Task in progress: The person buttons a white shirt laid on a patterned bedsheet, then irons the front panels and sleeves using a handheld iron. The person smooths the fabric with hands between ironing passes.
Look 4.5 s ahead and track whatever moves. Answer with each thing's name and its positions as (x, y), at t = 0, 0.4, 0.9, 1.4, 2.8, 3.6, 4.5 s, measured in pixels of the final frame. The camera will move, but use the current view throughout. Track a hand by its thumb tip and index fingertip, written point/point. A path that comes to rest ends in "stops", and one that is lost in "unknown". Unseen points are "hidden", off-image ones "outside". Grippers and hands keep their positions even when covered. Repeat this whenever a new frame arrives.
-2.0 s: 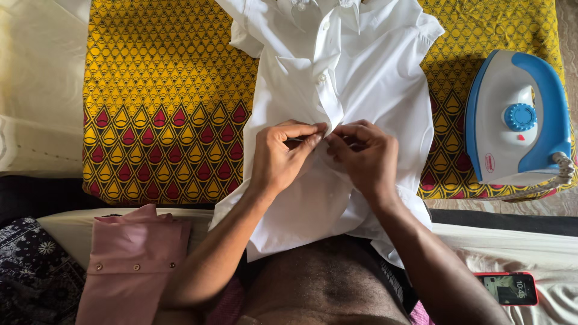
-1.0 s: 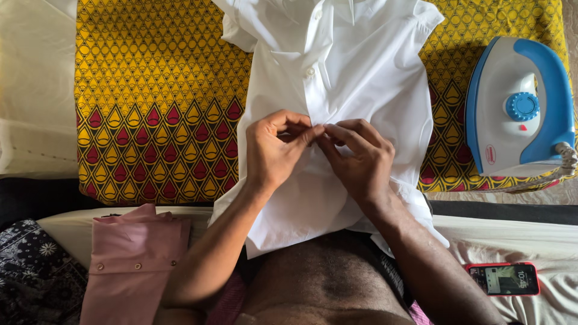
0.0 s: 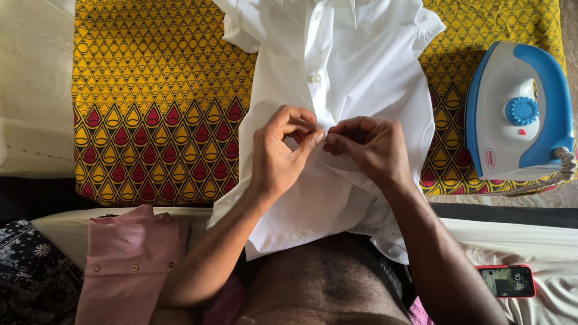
white short-sleeved shirt: (330, 114) (327, 117) (325, 118) (326, 117) (343, 121) (326, 127) (340, 85)
left hand: (323, 134)/(312, 121) (322, 142)/(312, 130) (318, 132)/(306, 123) (320, 131)/(300, 114) (334, 133)/(326, 109) (262, 72)/(264, 88) outside
right hand: (332, 139)/(333, 132) (332, 144)/(330, 135) (327, 142)/(333, 134) (326, 142)/(333, 131) (343, 138)/(336, 130) (406, 85)/(409, 85) outside

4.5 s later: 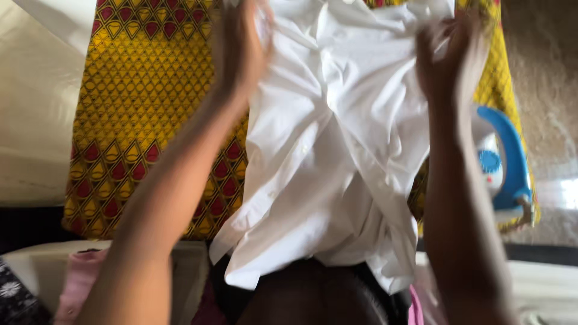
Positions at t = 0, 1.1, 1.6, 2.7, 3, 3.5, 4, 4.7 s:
left hand: (269, 16)/(260, 3) (322, 173)/(318, 144) (329, 163)/(328, 146) (324, 158)/(324, 153) (323, 158)/(321, 153) (329, 161)/(324, 156) (323, 158)/(322, 152) (326, 169)/(320, 153)
right hand: (427, 32)/(444, 21) (348, 149)/(342, 158) (339, 152)/(335, 154) (340, 151)/(338, 152) (344, 155)/(351, 153) (335, 158)/(337, 156) (336, 160)/(336, 157) (328, 168)/(334, 160)

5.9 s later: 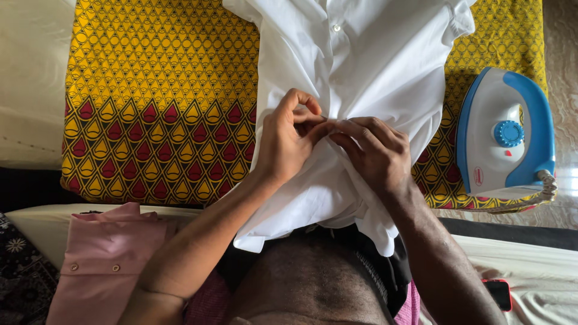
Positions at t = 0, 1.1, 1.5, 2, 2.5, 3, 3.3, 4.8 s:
left hand: (332, 124)/(315, 111) (331, 130)/(314, 122) (335, 127)/(317, 118) (334, 126)/(323, 107) (295, 168)/(296, 165) (297, 170)/(293, 168) (310, 173)/(300, 167) (330, 175)/(326, 175)
right hand: (331, 138)/(337, 124) (339, 133)/(342, 127) (342, 129)/(345, 123) (345, 127)/(348, 128) (359, 169)/(362, 165) (359, 175)/(353, 175) (362, 187)/(364, 184) (352, 178)/(339, 181)

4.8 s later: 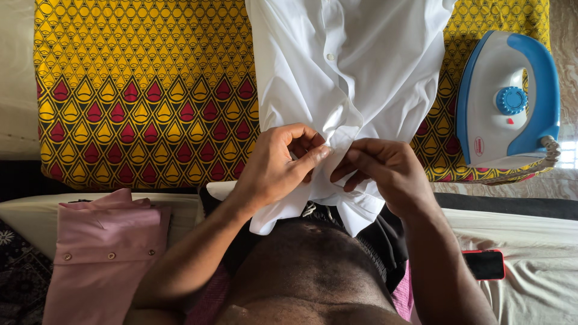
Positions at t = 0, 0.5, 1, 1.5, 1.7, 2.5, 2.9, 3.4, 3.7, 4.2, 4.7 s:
left hand: (327, 151)/(322, 151) (326, 151)/(325, 151) (325, 147)/(322, 145) (326, 147)/(325, 143) (326, 150)/(323, 148) (325, 148)/(324, 147) (326, 147)/(321, 144) (328, 150)/(326, 150) (336, 156)/(327, 154) (321, 141)/(319, 144) (324, 141)/(310, 130)
right hand: (350, 154)/(336, 158) (335, 156)/(335, 154) (344, 147)/(338, 148) (342, 150)/(339, 152) (334, 154)/(335, 160) (336, 153)/(335, 161) (341, 156)/(336, 159) (335, 159)/(334, 159) (334, 157)/(339, 151) (326, 152)/(332, 142) (329, 148)/(337, 143)

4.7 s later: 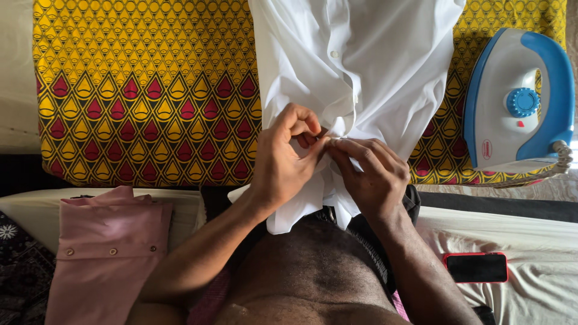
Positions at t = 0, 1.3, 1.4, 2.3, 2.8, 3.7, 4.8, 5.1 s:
white short-sleeved shirt: (346, 76) (345, 75) (346, 71) (364, 40) (363, 54) (359, 60) (362, 50) (361, 52)
left hand: (328, 138)/(314, 127) (347, 108)/(342, 99) (349, 87)/(344, 76) unknown
right hand: (334, 146)/(342, 141) (362, 107)/(351, 116) (364, 89)/(352, 100) outside (392, 105)/(394, 93) (388, 116)/(382, 108) (370, 115)/(379, 112) (363, 116)/(368, 113)

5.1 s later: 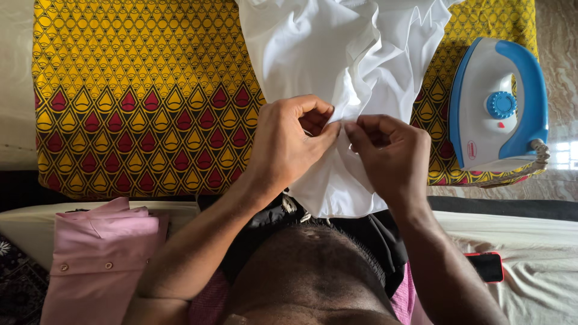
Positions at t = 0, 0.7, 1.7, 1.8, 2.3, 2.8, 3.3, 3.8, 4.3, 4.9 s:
white short-sleeved shirt: (341, 68) (342, 71) (338, 69) (338, 69) (341, 71) (334, 56) (336, 55) (333, 53) (321, 49) (308, 12)
left hand: (341, 126)/(335, 119) (339, 128)/(333, 122) (341, 124)/(334, 111) (339, 124)/(330, 111) (318, 125)/(302, 100) (268, 91)/(264, 102) (257, 4)/outside outside outside (225, 53)/(201, 22)
right hand: (348, 128)/(353, 124) (356, 135)/(347, 135) (344, 130)/(350, 128) (346, 128)/(352, 126) (346, 168)/(352, 157) (336, 228)/(349, 192) (423, 9)/outside outside outside (392, 53)/(408, 41)

